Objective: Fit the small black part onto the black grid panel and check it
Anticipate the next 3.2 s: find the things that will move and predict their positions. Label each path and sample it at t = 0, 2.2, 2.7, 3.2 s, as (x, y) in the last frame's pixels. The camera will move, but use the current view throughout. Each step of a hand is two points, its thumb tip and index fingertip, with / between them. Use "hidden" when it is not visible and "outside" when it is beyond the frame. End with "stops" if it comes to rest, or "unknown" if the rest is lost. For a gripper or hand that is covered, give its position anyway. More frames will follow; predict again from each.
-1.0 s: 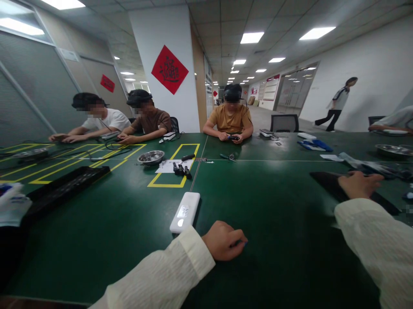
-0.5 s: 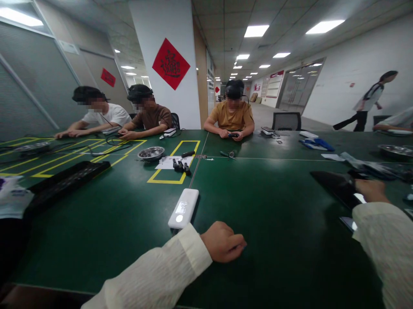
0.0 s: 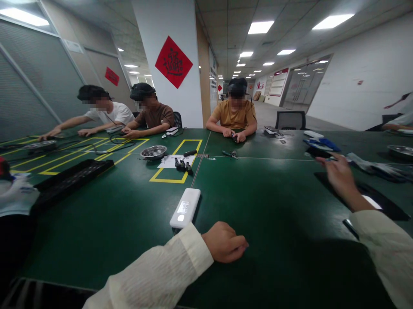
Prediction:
black grid panel: (358, 194) hidden hidden (308, 182)
small black plastic part: (321, 153) (217, 209) stops

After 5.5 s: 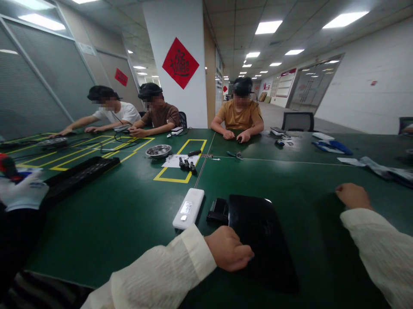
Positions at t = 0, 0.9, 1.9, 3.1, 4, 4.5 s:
small black plastic part: (218, 211) (218, 211) (218, 210) (264, 218) (254, 214) (254, 214)

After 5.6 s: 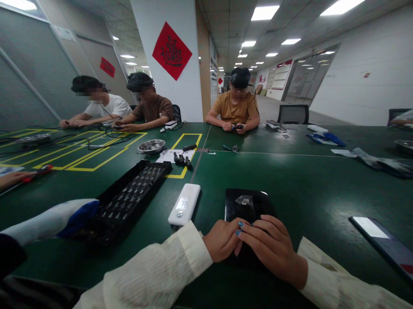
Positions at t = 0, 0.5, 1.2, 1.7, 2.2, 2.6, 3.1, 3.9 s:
black grid panel: (254, 220) (254, 220) (258, 223) (254, 212) (259, 211) (256, 212) (251, 214) (256, 214)
small black plastic part: (249, 207) (249, 207) (263, 197) (265, 205) (265, 206) (266, 208) (266, 209) hidden
left hand: (243, 233)/(250, 234) (227, 201)/(226, 208) (212, 189)/(216, 196) (232, 189)/(228, 204) (238, 202)/(233, 217) (238, 202)/(236, 214) (237, 207)/(234, 211) (239, 205)/(234, 209)
right hand: (252, 239)/(239, 236) (256, 214)/(258, 191) (275, 201)/(268, 192) (273, 205)/(267, 192) (266, 208)/(261, 195) stops

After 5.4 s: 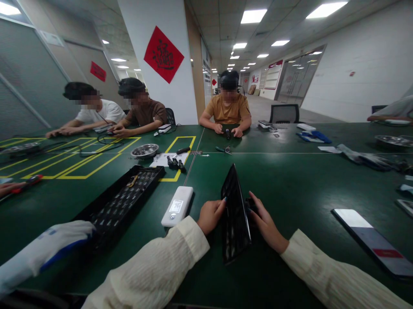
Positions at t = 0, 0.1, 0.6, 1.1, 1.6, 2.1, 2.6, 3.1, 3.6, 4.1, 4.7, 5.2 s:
black grid panel: (235, 214) (234, 214) (240, 214) (242, 215) (248, 210) (248, 210) (247, 211) (246, 212) (247, 212) (247, 213) (245, 216) (245, 216)
left hand: (225, 200)/(220, 215) (225, 199)/(219, 214) (224, 203)/(222, 216) (222, 202)/(221, 209) (229, 223)/(233, 219) (229, 226)/(231, 222) (224, 200)/(220, 207) (229, 204)/(226, 207) (229, 210)/(229, 209) (229, 209)/(230, 205) (230, 210)/(228, 211) (230, 209)/(227, 218)
right hand: (250, 209)/(249, 192) (250, 209)/(249, 192) (251, 207)/(249, 193) (254, 205)/(249, 194) (258, 203)/(254, 193) (257, 202)/(254, 194) (256, 203)/(252, 194) (254, 204)/(251, 195) stops

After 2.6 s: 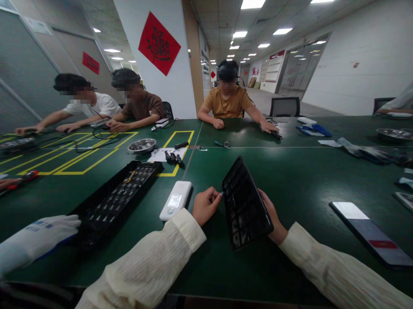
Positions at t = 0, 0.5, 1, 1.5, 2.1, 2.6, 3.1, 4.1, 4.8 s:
left hand: (222, 195)/(218, 201) (227, 198)/(224, 201) (227, 204)/(228, 202) (227, 203)/(228, 199) (228, 204)/(226, 205) (228, 203)/(225, 212) (226, 203)/(226, 202) (228, 206)/(224, 213) (229, 203)/(225, 210)

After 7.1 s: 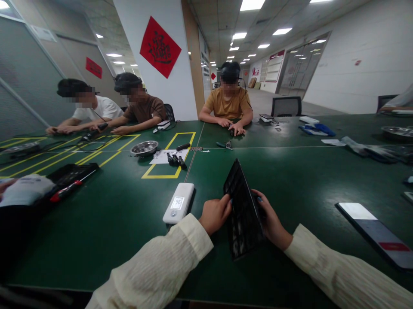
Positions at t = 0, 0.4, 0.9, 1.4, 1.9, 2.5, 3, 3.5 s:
left hand: (231, 202)/(228, 205) (232, 202)/(226, 211) (231, 207)/(226, 215) (230, 203)/(227, 208) (232, 208)/(229, 209) (232, 208)/(227, 212) (232, 206)/(227, 214) (232, 205)/(228, 207)
right hand: (258, 199)/(252, 191) (256, 199)/(248, 196) (255, 200)/(249, 198) stops

